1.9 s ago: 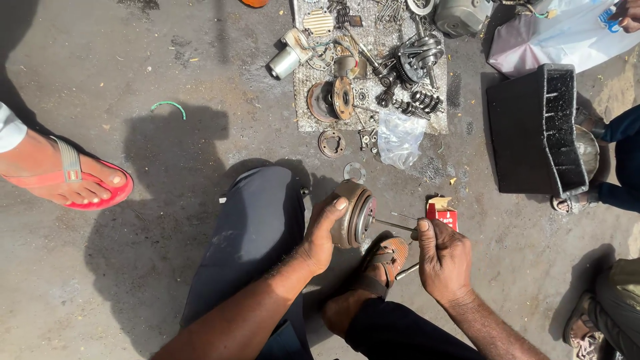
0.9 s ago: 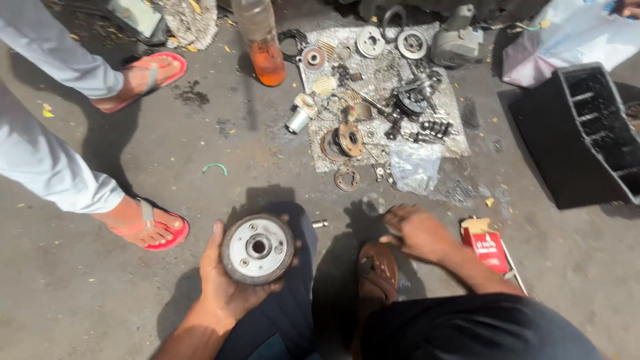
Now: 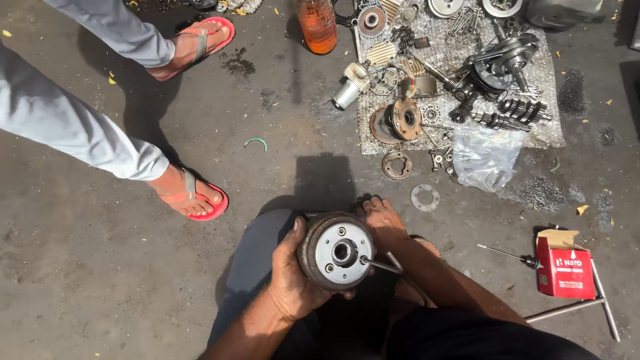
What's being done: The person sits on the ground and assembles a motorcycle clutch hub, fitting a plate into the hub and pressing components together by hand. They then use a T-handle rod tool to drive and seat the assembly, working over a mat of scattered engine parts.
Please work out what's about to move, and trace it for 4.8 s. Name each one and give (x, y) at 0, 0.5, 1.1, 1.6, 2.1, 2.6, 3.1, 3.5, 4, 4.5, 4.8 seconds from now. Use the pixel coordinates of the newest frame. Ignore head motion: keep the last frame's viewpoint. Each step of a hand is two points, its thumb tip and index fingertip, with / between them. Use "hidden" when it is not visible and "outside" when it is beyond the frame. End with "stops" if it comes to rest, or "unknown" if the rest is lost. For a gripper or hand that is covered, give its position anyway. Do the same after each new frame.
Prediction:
round metal clutch hub: (337, 252) (325, 256) (350, 257) (344, 256) (335, 207) (314, 193) (346, 223) (346, 231) (319, 193) (348, 225) (313, 205)
L-shaped hex key: (385, 265) (375, 271) (400, 286) (391, 286) (394, 202) (347, 173) (380, 230) (403, 245) (358, 179) (408, 243) (363, 193)
steel tubular socket wrench: (320, 213) (399, 202) (430, 198) (362, 211) (379, 203) (353, 220) (388, 172) (428, 194) (376, 238) (439, 175) (399, 176)
left hand: (292, 216)/(351, 221) (290, 217)/(338, 225) (330, 216)/(370, 238) (326, 216)/(368, 238) (312, 194)/(348, 191) (291, 174)/(315, 176) (350, 221)/(353, 197) (320, 208)/(362, 208) (300, 180)/(320, 174) (332, 222)/(355, 193) (279, 186)/(321, 179)
right hand: (363, 233)/(353, 208) (464, 173)/(470, 147) (483, 273)/(444, 241) (459, 269)/(425, 253) (431, 213)/(441, 224) (411, 306)/(407, 279) (424, 120)/(429, 130) (456, 153)/(451, 168) (417, 310)/(396, 285) (446, 128)/(433, 134) (438, 181)/(433, 173)

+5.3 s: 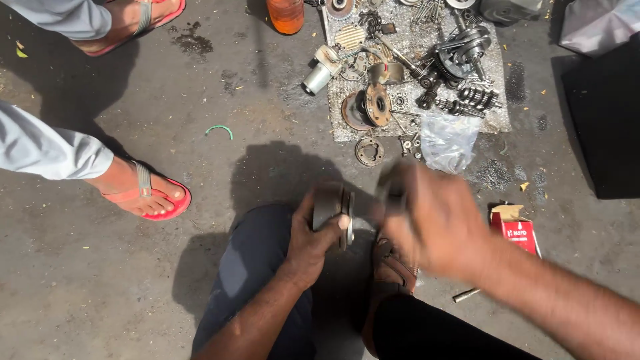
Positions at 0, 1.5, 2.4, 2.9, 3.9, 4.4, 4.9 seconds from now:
round metal clutch hub: (333, 215) (277, 207) (324, 247) (280, 200) (318, 221) (327, 229) (319, 220)
L-shaped hex key: hidden (322, 181) (374, 259) (324, 175) (355, 230) (357, 231) (360, 217)
steel tubular socket wrench: (396, 200) (382, 212) (415, 215) (376, 228) (384, 205) (355, 205) (428, 226)
left hand: (339, 216)/(324, 184) (243, 194)/(281, 178) (305, 240)/(336, 220) (283, 202)/(269, 171) (329, 213)/(304, 193) (316, 206)/(332, 216) (289, 206)/(329, 198)
right hand: (381, 205)/(390, 186) (404, 258)/(404, 228) (423, 174)/(415, 181) (390, 288)/(383, 254) (362, 170)/(366, 167) (365, 225)/(375, 229) (432, 247)/(446, 252)

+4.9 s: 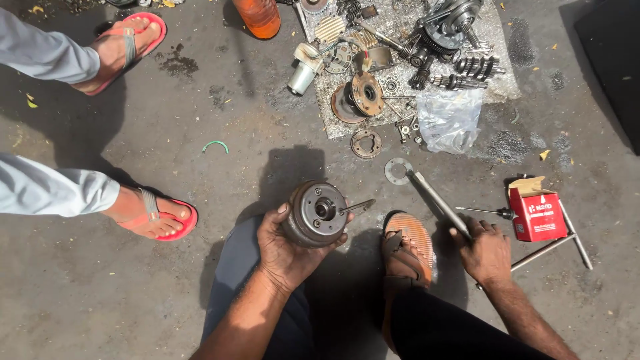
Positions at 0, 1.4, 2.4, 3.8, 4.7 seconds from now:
round metal clutch hub: (316, 213) (371, 223) (409, 249) (421, 254) (424, 257)
L-shaped hex key: (358, 206) (405, 217) (434, 245) (441, 221) (446, 226)
steel tubular socket wrench: (443, 207) (446, 205) (446, 205) (502, 212) (512, 207)
left hand: (283, 203)/(326, 190) (362, 206)/(367, 203) (416, 250)/(394, 221) (436, 236)/(433, 233) (439, 242)/(430, 240)
right hand: (450, 228)/(466, 232) (403, 222)/(394, 218) (436, 249)/(435, 245) (495, 226)/(498, 213) (504, 207)/(504, 204)

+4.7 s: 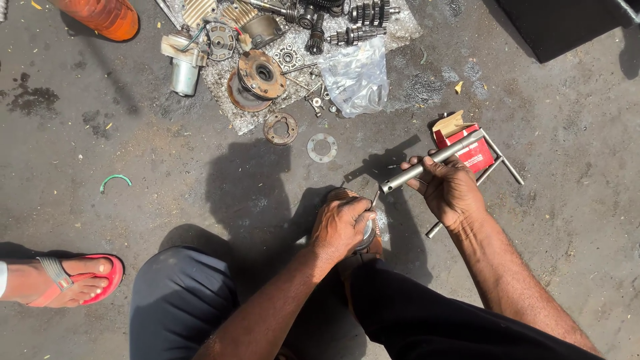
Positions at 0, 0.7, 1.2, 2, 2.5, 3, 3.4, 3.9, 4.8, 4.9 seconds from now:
round metal clutch hub: (364, 233) hidden hidden (369, 225) (373, 227) (374, 225) stops
L-shaped hex key: (375, 198) (374, 210) (378, 211) (384, 220) (387, 223) (385, 220) (385, 217) (398, 212) (391, 213) (393, 214)
steel tubular socket wrench: (432, 161) (433, 182) (431, 184) (433, 206) (436, 225) (425, 235) (426, 237) (424, 202) (397, 183) (397, 183)
left hand: (375, 213)/(366, 213) (396, 205)/(385, 189) (398, 210)/(385, 193) (392, 241)/(365, 200) (392, 237)/(369, 202) (391, 233)/(371, 203) (391, 236)/(369, 200) (396, 237)/(368, 195) (394, 245)/(363, 194) (395, 246)/(365, 193)
right hand: (428, 158)/(428, 156) (460, 168)/(456, 174) (463, 164)/(460, 158) (451, 218)/(469, 210) (448, 238)/(466, 239) (445, 244)/(467, 268) (440, 239)/(460, 245) (441, 219)/(456, 204) (440, 220)/(430, 212) (432, 212)/(423, 203)

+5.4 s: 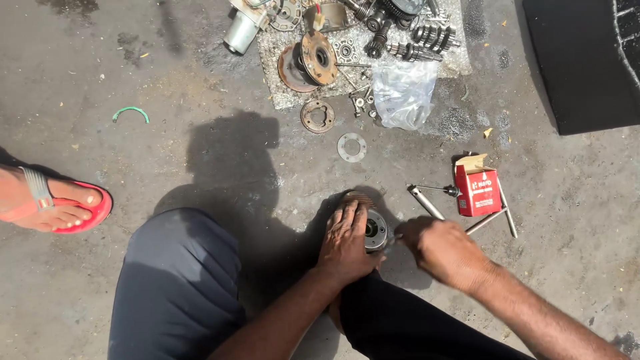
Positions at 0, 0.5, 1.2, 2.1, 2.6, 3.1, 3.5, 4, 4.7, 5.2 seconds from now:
round metal clutch hub: (371, 231) (374, 231) (375, 231) (384, 235) (384, 235) (383, 233) (380, 226) (378, 221) (375, 229) (364, 226)
L-shaped hex key: (392, 241) (386, 207) (382, 207) (391, 199) (391, 199) (390, 202) (383, 206) (382, 205) (389, 204) (377, 202)
steel tubular socket wrench: (430, 207) (430, 207) hidden (449, 208) (438, 191) (439, 203) (441, 203) (428, 222) (432, 239) (426, 208)
left hand: (384, 253)/(364, 195) (371, 246)/(370, 204) (374, 246)/(373, 206) (391, 206)/(381, 209) (394, 209)/(382, 209) (395, 209)/(383, 210) (401, 251)/(372, 193) (398, 237)/(371, 184) (378, 205)/(382, 188) (389, 203)/(387, 200)
right hand: (426, 251)/(420, 251) (401, 208)/(402, 202) (414, 215)/(403, 206) (451, 225)/(457, 214) (444, 204)/(444, 186) (448, 220)/(444, 199) (446, 219)/(446, 201) (429, 243)/(430, 255) (417, 257)/(431, 266) (372, 221)/(373, 224)

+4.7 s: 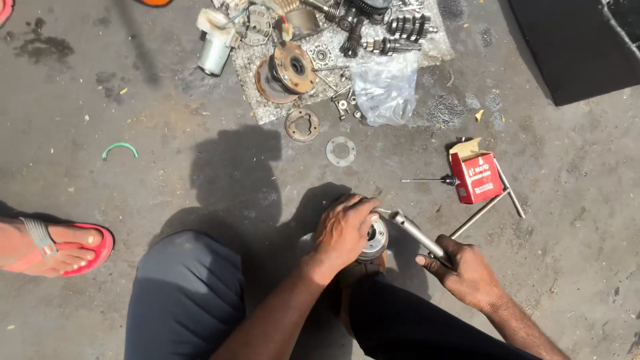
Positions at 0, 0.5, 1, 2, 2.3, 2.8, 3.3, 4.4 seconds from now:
L-shaped hex key: (382, 211) (371, 209) (360, 208) (367, 199) (373, 201) (370, 195) (362, 200) (364, 212)
steel tubular socket wrench: (425, 241) (397, 215) (396, 215) (390, 215) (388, 212) (403, 205) (396, 191) (413, 209)
left hand: (371, 213)/(374, 195) (381, 210)/(380, 206) (366, 186)/(357, 198) (378, 200)/(362, 207) (382, 204)/(369, 211) (376, 203)/(365, 206) (368, 208)/(362, 211) (387, 241)/(349, 190)
right hand: (418, 258)/(434, 265) (370, 228)/(372, 230) (371, 229)/(374, 231) (370, 232)/(377, 234) (368, 232)/(377, 234) (409, 216)/(411, 203) (414, 199)/(405, 182) (422, 216)/(430, 217)

